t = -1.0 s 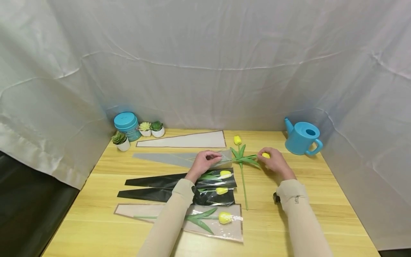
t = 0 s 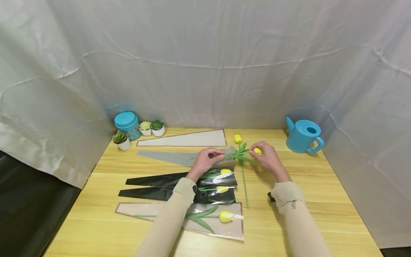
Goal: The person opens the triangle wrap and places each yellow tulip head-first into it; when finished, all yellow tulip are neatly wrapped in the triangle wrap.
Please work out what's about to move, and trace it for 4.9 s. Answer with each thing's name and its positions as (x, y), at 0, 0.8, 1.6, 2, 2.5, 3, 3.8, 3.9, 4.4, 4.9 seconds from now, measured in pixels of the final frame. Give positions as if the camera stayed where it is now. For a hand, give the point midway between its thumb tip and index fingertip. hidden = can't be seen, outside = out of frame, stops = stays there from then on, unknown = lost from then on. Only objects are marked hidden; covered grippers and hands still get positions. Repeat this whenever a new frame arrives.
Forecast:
yellow tulip: (230, 156) (224, 157) (221, 157) (220, 157) (219, 157) (218, 157) (211, 158) stops
left hand: (226, 156) (229, 156) (233, 156) (233, 156) (233, 155) (233, 156) (236, 156) (236, 156) (231, 155) (227, 157)
right hand: (251, 152) (245, 153) (242, 154) (240, 153) (250, 150) (248, 151) (240, 153) stops

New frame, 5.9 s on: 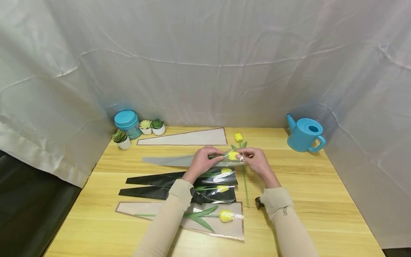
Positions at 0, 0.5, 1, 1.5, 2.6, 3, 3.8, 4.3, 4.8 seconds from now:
yellow tulip: (206, 159) (197, 161) (192, 163) stops
gray triangle wrap: (193, 160) (184, 161) (179, 164) stops
white triangle wrap with brown border: (187, 138) (187, 138) (187, 138) (187, 138) (180, 150) stops
left hand: (225, 156) (216, 155) (212, 158) (208, 141) (213, 147) (212, 147) (212, 147) (221, 144) (219, 144)
right hand: (237, 154) (245, 153) (249, 159) (247, 167) (244, 169) stops

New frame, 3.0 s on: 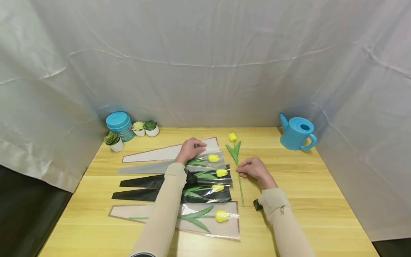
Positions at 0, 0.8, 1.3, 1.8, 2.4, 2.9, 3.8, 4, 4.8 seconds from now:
yellow tulip: (238, 166) (238, 166) (238, 166) (238, 166) (238, 166) (239, 165) (250, 152) (255, 148) (277, 137)
left hand: (207, 148) (207, 147) (215, 144) (214, 144) (213, 143) (213, 138) (211, 138) (213, 140) (216, 144)
right hand: (238, 169) (239, 169) (239, 169) (239, 170) (239, 170) (240, 168) (252, 155) (254, 152) (265, 138)

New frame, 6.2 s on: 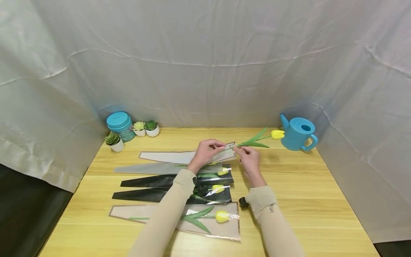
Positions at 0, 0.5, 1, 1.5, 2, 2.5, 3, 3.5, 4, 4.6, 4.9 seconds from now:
yellow tulip: (241, 144) (238, 147) (235, 151) (236, 155) (236, 156) (236, 156) (236, 153) (235, 151) (229, 153) (222, 153) (218, 153)
right hand: (235, 147) (234, 151) (232, 155) (253, 145) (259, 154) (258, 157) (261, 152) (257, 148) (252, 148) (246, 149) (243, 150)

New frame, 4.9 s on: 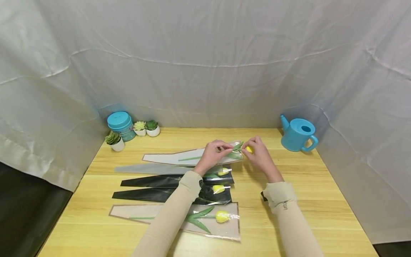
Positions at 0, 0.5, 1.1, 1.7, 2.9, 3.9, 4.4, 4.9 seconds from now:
yellow tulip: (219, 153) (218, 154) (219, 153) (218, 153) (208, 155) (204, 155) stops
right hand: (244, 150) (241, 149) (247, 145) (250, 145) (241, 146) (239, 148) (239, 149) (237, 151)

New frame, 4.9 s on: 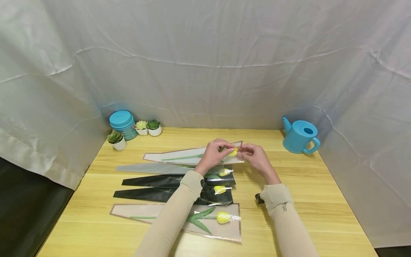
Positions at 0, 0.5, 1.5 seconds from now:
yellow tulip: (203, 156) (199, 157) (191, 153)
white triangle wrap with brown border: (196, 156) (194, 157) (186, 154)
left hand: (236, 149) (234, 149) (226, 146)

